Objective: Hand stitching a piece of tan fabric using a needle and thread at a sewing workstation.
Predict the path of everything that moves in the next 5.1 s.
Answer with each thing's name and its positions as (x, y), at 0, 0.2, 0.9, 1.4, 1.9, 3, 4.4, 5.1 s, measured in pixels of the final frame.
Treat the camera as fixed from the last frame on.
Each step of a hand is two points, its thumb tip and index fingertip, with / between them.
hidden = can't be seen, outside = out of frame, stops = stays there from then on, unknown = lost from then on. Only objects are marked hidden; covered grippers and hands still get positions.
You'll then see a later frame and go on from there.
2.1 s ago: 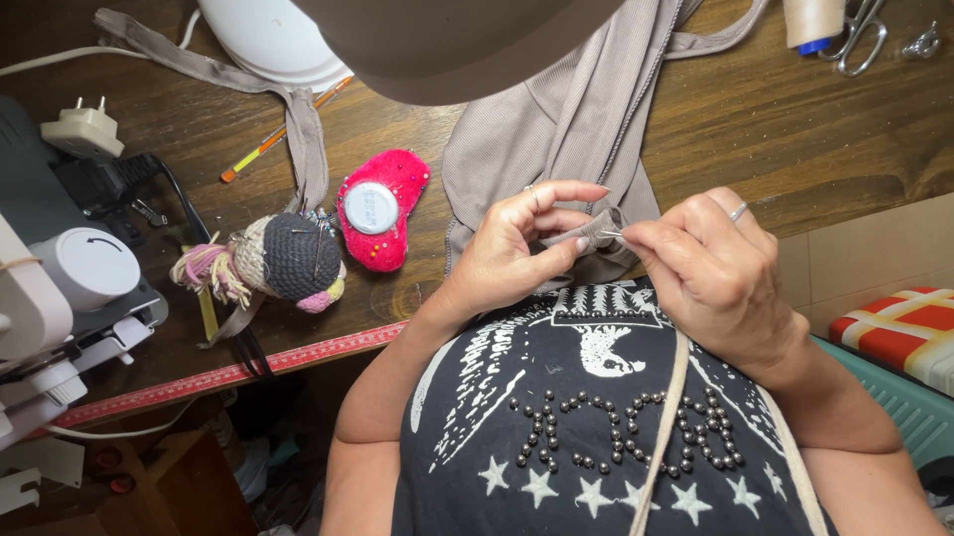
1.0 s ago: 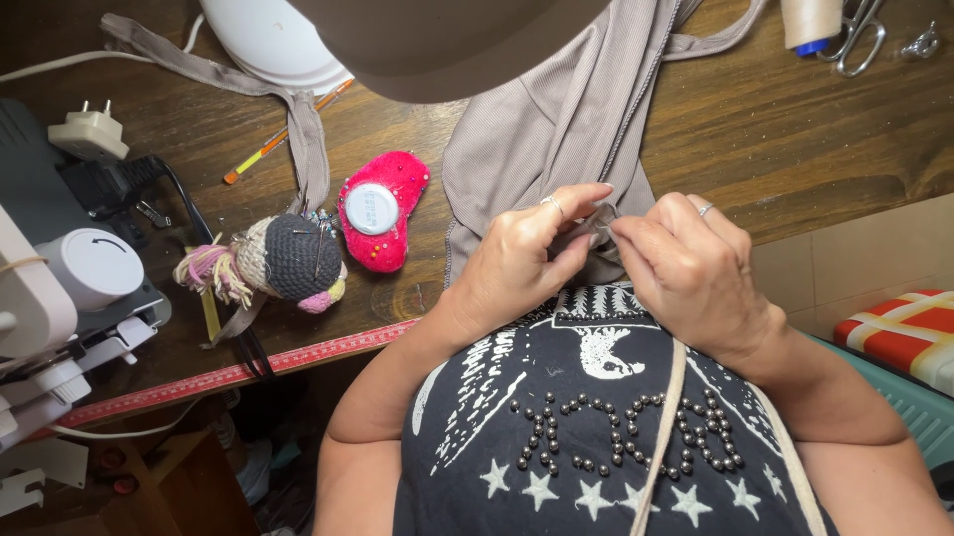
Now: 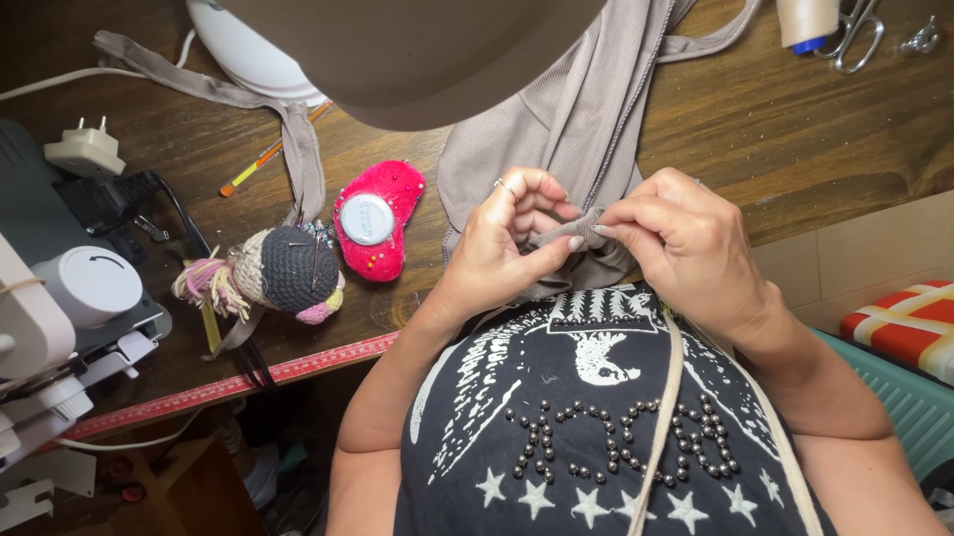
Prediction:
sewing needle with thread: (591, 219) (590, 220) (588, 225) (588, 230) (587, 235) hidden (618, 231) (602, 227)
left hand: (574, 244)/(562, 194) (572, 241)/(563, 192) (566, 239)/(558, 187) (567, 239)/(562, 204) (574, 250)/(566, 213) (581, 228)/(568, 200) (582, 244)/(584, 174) (574, 237)/(577, 184)
right hand: (609, 214)/(601, 220) (601, 217)/(596, 220) (592, 223)/(592, 224) (596, 224)/(596, 222) (589, 232)/(594, 228) (580, 233)/(582, 224) (631, 231)/(626, 233) (636, 221)/(621, 227)

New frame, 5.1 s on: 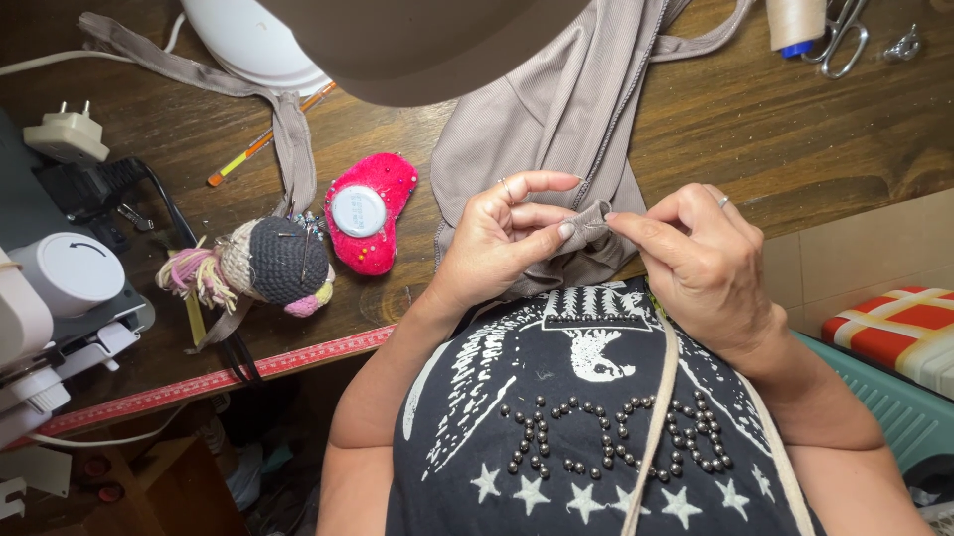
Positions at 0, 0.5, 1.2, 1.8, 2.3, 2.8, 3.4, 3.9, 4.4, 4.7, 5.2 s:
left hand: (570, 232)/(575, 179) (568, 233)/(577, 182) (572, 232)/(578, 175) (587, 234)/(588, 183) (573, 225)/(580, 224) (570, 230)/(579, 226) (569, 233)/(578, 229) (578, 238)/(586, 234) stops
right hand: (632, 217)/(618, 222) (636, 217)/(619, 225) (613, 220)/(603, 224) (609, 219)/(605, 222) (599, 217)/(595, 218) (603, 214)/(600, 220) (601, 217)/(604, 218) (599, 221)/(599, 219) (603, 221)/(606, 221) stops

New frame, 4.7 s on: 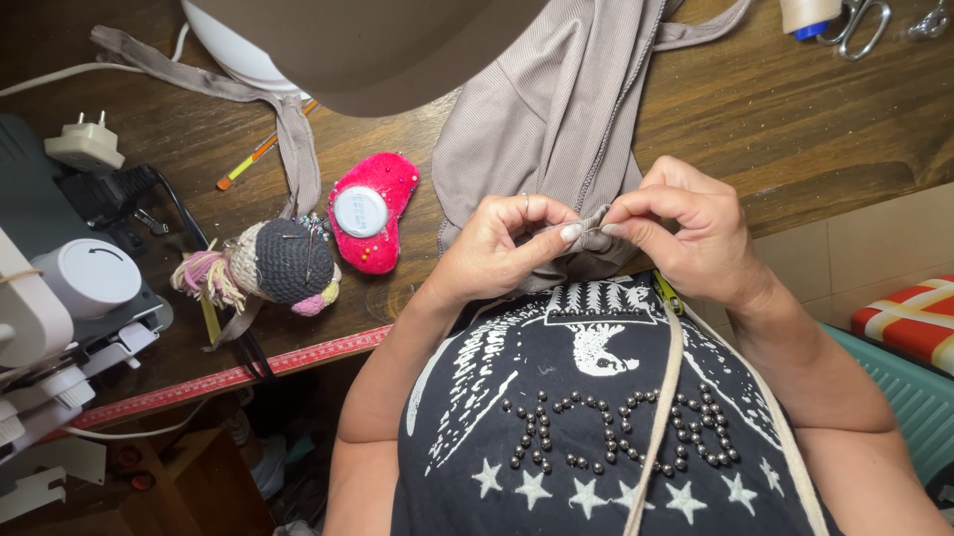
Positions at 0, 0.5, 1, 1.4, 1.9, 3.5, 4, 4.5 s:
tan ribbed fabric garment: (549, 128) (553, 127) (557, 133) (546, 126) (540, 125) (556, 197) stops
right hand: (604, 216)/(609, 218) (605, 221)/(606, 224) (605, 236)/(606, 234) (608, 240)/(606, 229) (603, 246)/(608, 222) unknown

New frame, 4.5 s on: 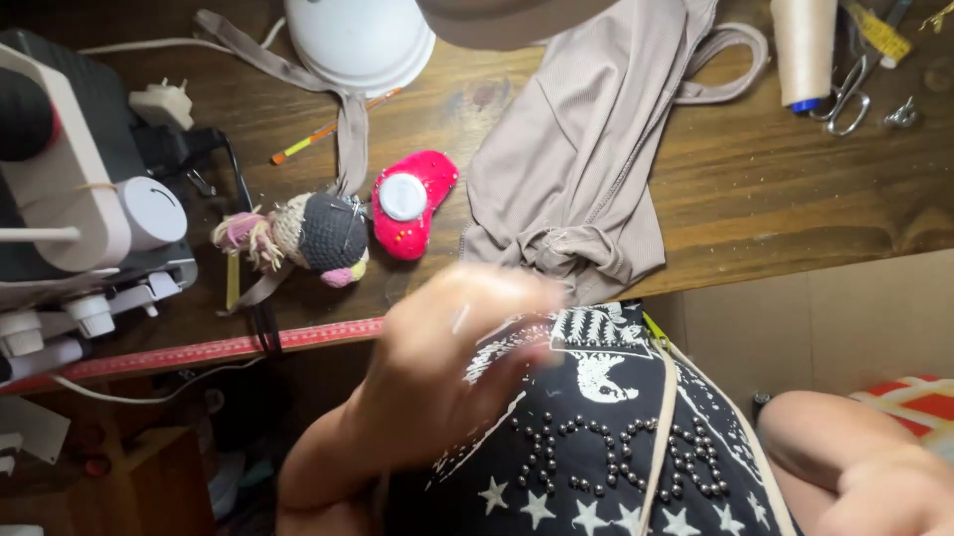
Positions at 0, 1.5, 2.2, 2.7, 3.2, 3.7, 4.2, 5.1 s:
sewing needle with thread: hidden (572, 260) (579, 249) (575, 255) (592, 243) (607, 233) (606, 232) (602, 225)
left hand: (539, 336)/(548, 290) (573, 245)/(581, 245) (576, 239)/(589, 237) (580, 237)/(587, 237) (587, 246)/(596, 247) (587, 241)/(589, 252) (587, 242)/(589, 258) (589, 251)/(589, 228)
right hand: (797, 503)/(826, 504) (568, 276)/(566, 275) (575, 231)/(576, 227) (558, 284)/(564, 277) (610, 258)/(597, 258) (651, 218)/(621, 223) (644, 212)/(618, 226) (630, 214)/(633, 241)

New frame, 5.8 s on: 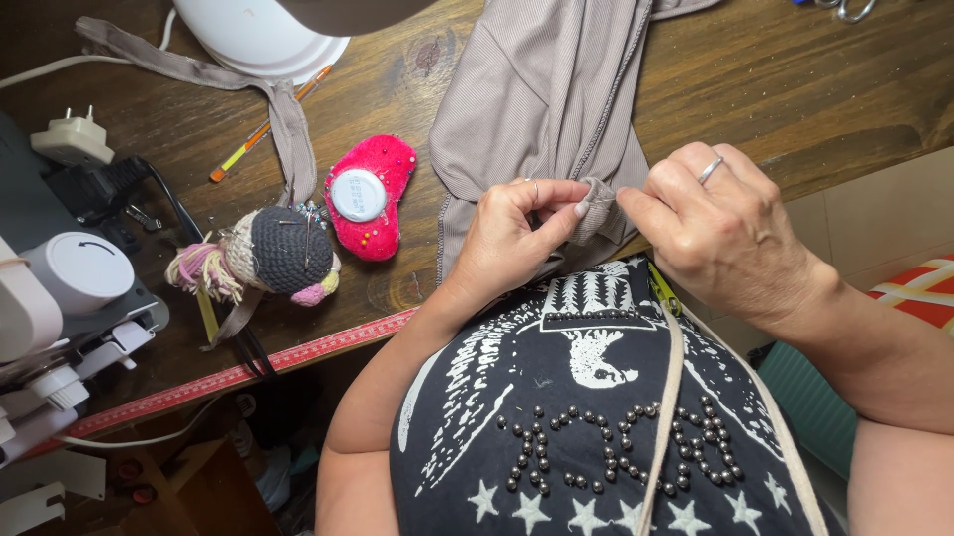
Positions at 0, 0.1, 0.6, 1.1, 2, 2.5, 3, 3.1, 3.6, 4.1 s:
sewing needle with thread: (608, 199) (608, 201) (602, 204) (602, 207) (602, 212) (603, 218) (603, 219) (603, 219) (599, 210) (587, 238)
left hand: (581, 208)/(587, 192) (582, 209)/(588, 193) (591, 209)/(593, 199) (596, 223)/(595, 199) (586, 219)/(590, 225) (588, 228)/(595, 223) (586, 231)/(592, 226) (586, 230)/(593, 226) (583, 223)/(592, 217) (587, 217)/(595, 216)
right hand: (669, 181)/(651, 212) (665, 183)/(649, 211) (640, 188)/(645, 229) (631, 191)/(627, 206) (617, 196)/(613, 202) (620, 208)/(607, 212) (621, 207)/(605, 209) (621, 205)/(605, 207) (605, 207)/(600, 194) (590, 227)/(590, 215)

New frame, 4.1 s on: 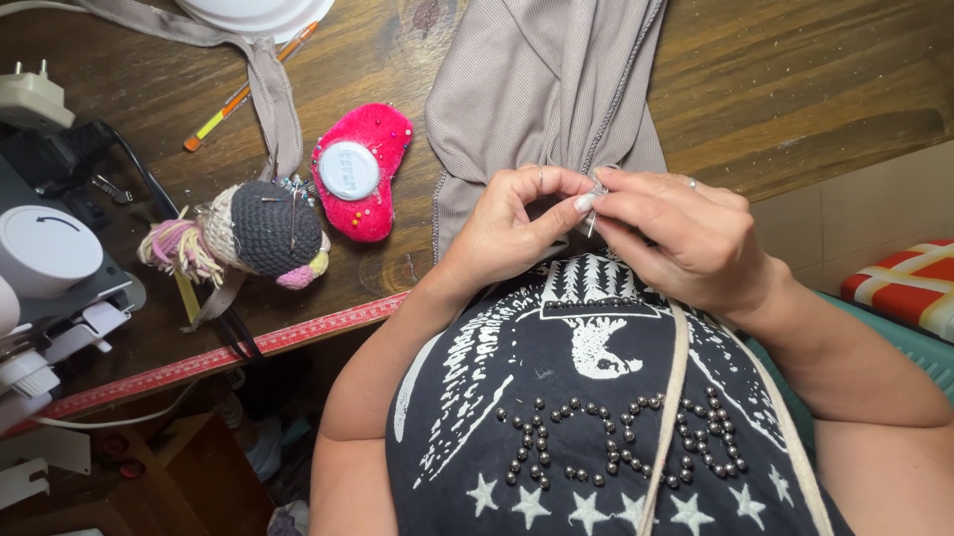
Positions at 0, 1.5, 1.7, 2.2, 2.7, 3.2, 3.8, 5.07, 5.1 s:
sewing needle with thread: (592, 225) (586, 235) (621, 206) (619, 202) (619, 201) (620, 202) (615, 198) hidden hidden
left hand: (591, 201)/(599, 200) (603, 186)/(610, 185) (605, 185)/(616, 193) (611, 171)/(612, 192) (611, 176)/(613, 180) (616, 180)/(619, 178) (608, 194)/(620, 179) (606, 221)/(606, 208) (608, 222)/(606, 208)
right hand: (596, 213)/(596, 200) (611, 252)/(604, 254) (633, 208)/(643, 193) (624, 211)/(628, 208) (626, 211)/(629, 208) (631, 210)/(628, 212) (619, 206)/(634, 202) (605, 241)/(619, 203) (604, 237)/(621, 204)

